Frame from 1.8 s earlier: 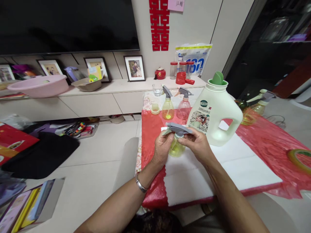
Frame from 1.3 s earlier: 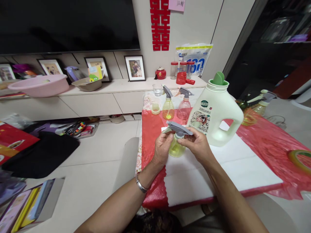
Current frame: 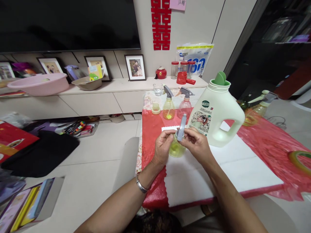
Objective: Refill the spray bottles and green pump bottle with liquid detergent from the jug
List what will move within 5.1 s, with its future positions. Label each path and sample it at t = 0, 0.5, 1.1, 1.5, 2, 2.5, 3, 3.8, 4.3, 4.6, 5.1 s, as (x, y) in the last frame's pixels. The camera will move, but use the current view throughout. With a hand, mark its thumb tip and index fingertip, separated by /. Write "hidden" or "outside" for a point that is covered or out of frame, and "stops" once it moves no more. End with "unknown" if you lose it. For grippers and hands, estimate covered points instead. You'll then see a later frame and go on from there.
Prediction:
yellow spray bottle with grey trigger: (177, 144) (177, 145) (177, 145) (178, 144) (179, 144) (174, 145) (184, 140) (195, 143) (275, 148) (286, 136) (266, 126)
left hand: (174, 135)/(176, 133) (174, 135)/(176, 132) (174, 135)/(175, 133) (183, 141)/(177, 132) (176, 136)/(176, 131) (171, 134)/(174, 133) (173, 134)/(179, 133) (184, 155)/(185, 135) (188, 156)/(191, 144) (186, 151)/(191, 144) (182, 144)/(188, 140)
right hand: (178, 139)/(179, 131) (177, 138)/(179, 134) (177, 139)/(180, 136) (195, 130)/(195, 126) (196, 132)/(196, 133) (175, 136)/(182, 135) (189, 131)/(195, 126) (183, 150)/(202, 136) (254, 152)/(284, 141) (271, 136)/(296, 129) (271, 119)/(273, 119)

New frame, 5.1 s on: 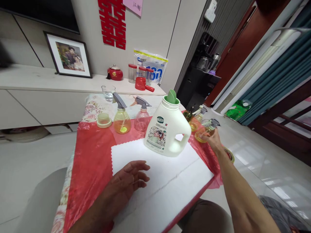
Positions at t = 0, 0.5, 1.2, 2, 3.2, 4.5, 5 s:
pink translucent spray bottle: (142, 120) (142, 120) (142, 120) (143, 118) (141, 195) (142, 177) (145, 180)
grey trigger spray head with pink collar: (142, 103) (142, 103) (142, 103) (142, 104) (106, 164) (112, 149) (119, 151)
left hand: (134, 175)/(144, 163) (134, 175)/(144, 163) (133, 145)/(133, 134) (147, 111)/(147, 110) (117, 185)/(124, 157) (127, 163)/(126, 141) (133, 164)/(135, 145)
right hand: (205, 127)/(206, 127) (209, 130)/(209, 130) (201, 142)/(203, 136) (198, 142)/(199, 135) (173, 201)/(136, 165) (163, 161)/(135, 159) (160, 187)/(141, 156)

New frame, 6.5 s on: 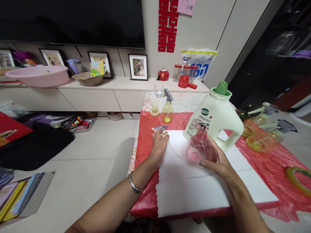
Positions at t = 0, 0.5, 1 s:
pink translucent spray bottle: (199, 150) (189, 147) (183, 139)
left hand: (169, 134)/(166, 130) (194, 154)/(189, 132) (187, 145)/(180, 127)
right hand: (201, 161)/(202, 132) (188, 154)/(196, 133) (227, 143)/(237, 137)

